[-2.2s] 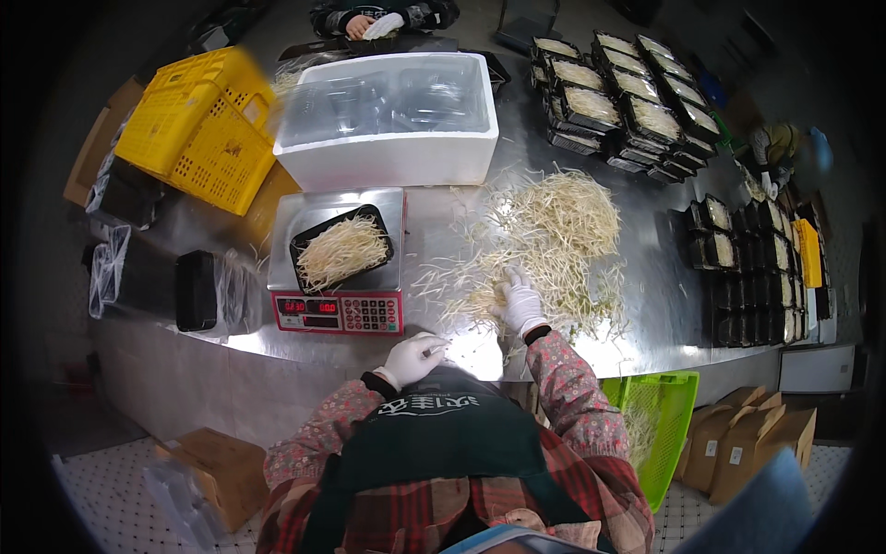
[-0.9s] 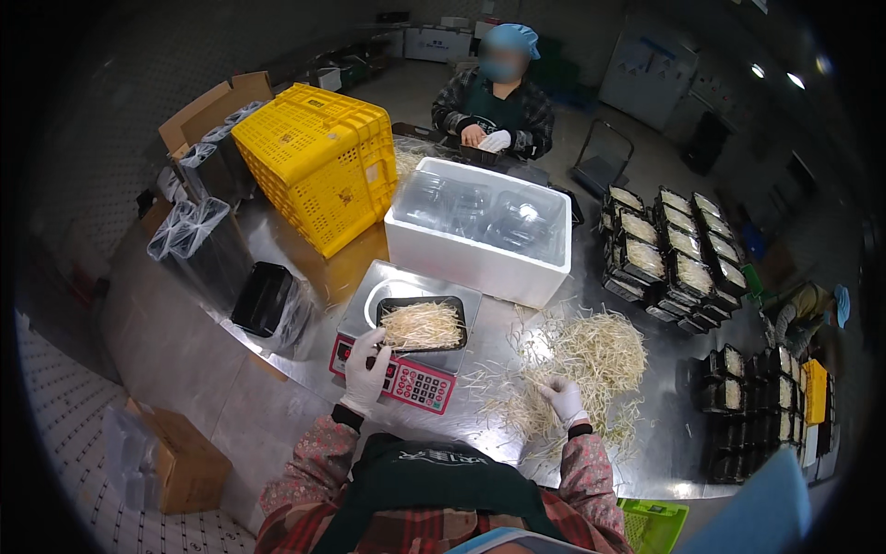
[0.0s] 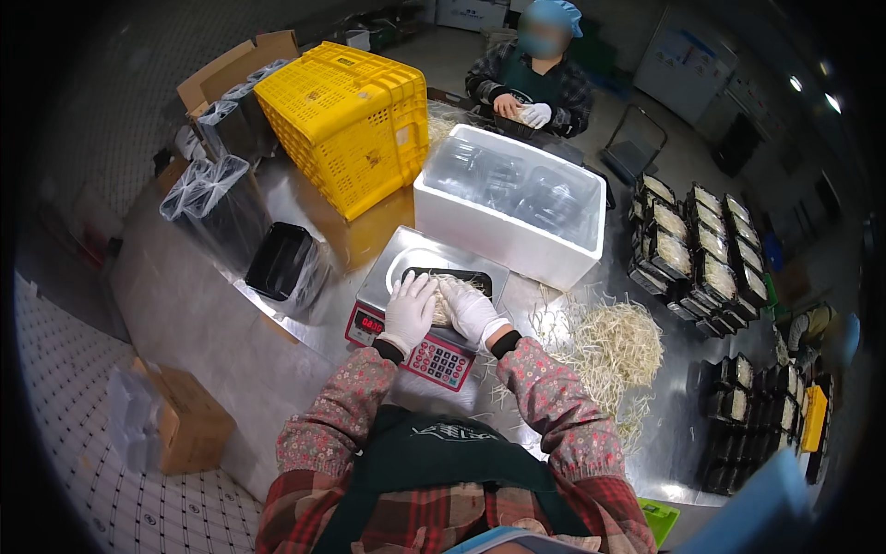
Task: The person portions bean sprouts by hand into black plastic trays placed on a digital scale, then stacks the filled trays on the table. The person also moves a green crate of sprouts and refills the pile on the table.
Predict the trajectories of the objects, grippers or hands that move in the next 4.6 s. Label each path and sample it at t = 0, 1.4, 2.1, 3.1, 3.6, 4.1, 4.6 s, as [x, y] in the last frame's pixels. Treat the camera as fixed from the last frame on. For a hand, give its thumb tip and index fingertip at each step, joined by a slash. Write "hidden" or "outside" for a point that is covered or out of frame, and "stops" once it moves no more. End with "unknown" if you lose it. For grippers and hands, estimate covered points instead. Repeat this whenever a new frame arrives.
clear plastic lid: hidden [556, 195] [568, 164] [395, 239] [375, 218] [460, 287] [463, 345]
clear plastic lid: hidden hidden hidden hidden hidden [460, 287] [499, 303]
left hand: [432, 300]/[433, 282] [452, 312]/[453, 282] [338, 287]/[343, 275] [377, 274]/[396, 261] [342, 260]/[353, 250] [430, 293]/[429, 264] [424, 315]/[432, 301]
right hand: [446, 303]/[443, 283] [542, 216]/[560, 198] [582, 188]/[584, 181] [424, 309]/[428, 282] [453, 283]/[444, 268] [514, 284]/[513, 266] [516, 295]/[512, 283]

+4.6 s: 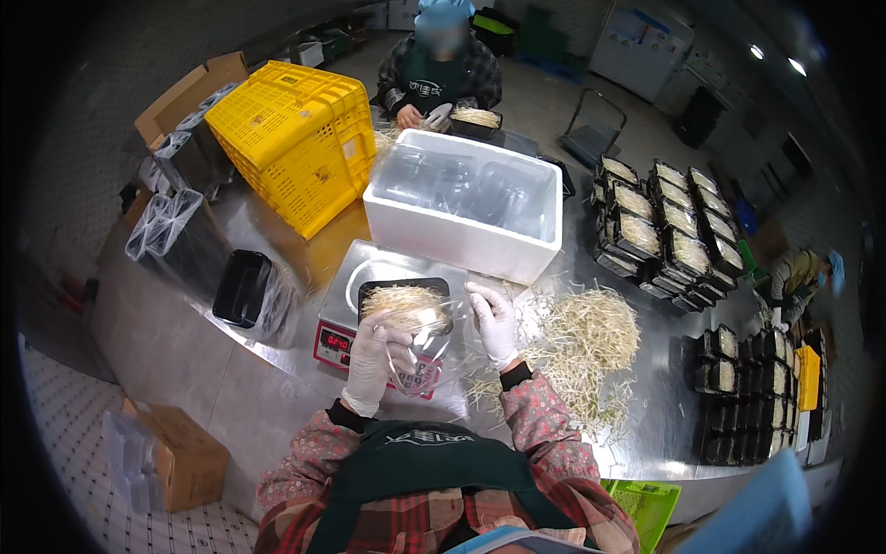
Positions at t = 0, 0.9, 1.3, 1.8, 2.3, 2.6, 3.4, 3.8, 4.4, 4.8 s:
clear plastic lid: [422, 355] [352, 355] [340, 318] [338, 271] [389, 310] [404, 308] [405, 311] [403, 303] [402, 300] [413, 309]
clear plastic lid: [457, 307] [538, 196] [501, 195] stops
left hand: [379, 329]/[387, 314] [319, 323]/[311, 310] [311, 315]/[306, 302] [297, 306]/[290, 292] [330, 316]/[327, 301] [369, 296]/[367, 286] [362, 310]/[357, 314] [365, 323]/[365, 326] [403, 328]/[412, 336] [274, 300]/[250, 292]
right hand: [473, 297]/[467, 285] [542, 215]/[556, 201] [448, 313]/[449, 307] [433, 305]/[431, 296] [445, 296]/[442, 269] [446, 290]/[448, 274] [455, 295]/[459, 301] [447, 325]/[453, 326] [365, 291]/[377, 258] [420, 280]/[433, 257]

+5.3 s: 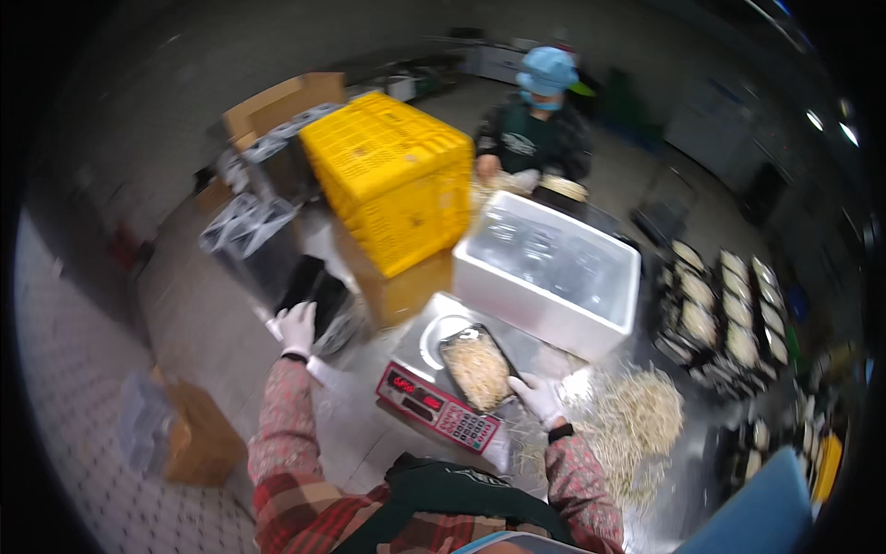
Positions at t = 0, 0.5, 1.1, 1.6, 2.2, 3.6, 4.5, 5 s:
black plastic tray filled with bean sprouts: [479, 368] [566, 416] [712, 510] [730, 493] stops
clear plastic lid: [479, 367] [579, 421] [719, 509] [734, 491] stops
empty black plastic tray: [312, 294] [455, 336] [475, 342] [482, 352] [478, 353] [460, 340] stops
handful of bean sprouts: hidden hidden hidden hidden hidden [618, 469] [631, 423] [618, 426]
left hand: [311, 306]/[308, 305] [441, 363]/[444, 354] [523, 374]/[526, 361] [547, 394]/[555, 387] [548, 404]/[555, 401] [536, 467]/[543, 458] [502, 487]/[507, 477] [512, 486]/[519, 476]
right hand: [509, 380]/[505, 381] [584, 430]/[577, 423] [697, 525]/[694, 525] [699, 502]/[699, 501] [715, 490]/[712, 493] [617, 474]/[619, 464] [623, 426]/[628, 418] [612, 429]/[613, 427]

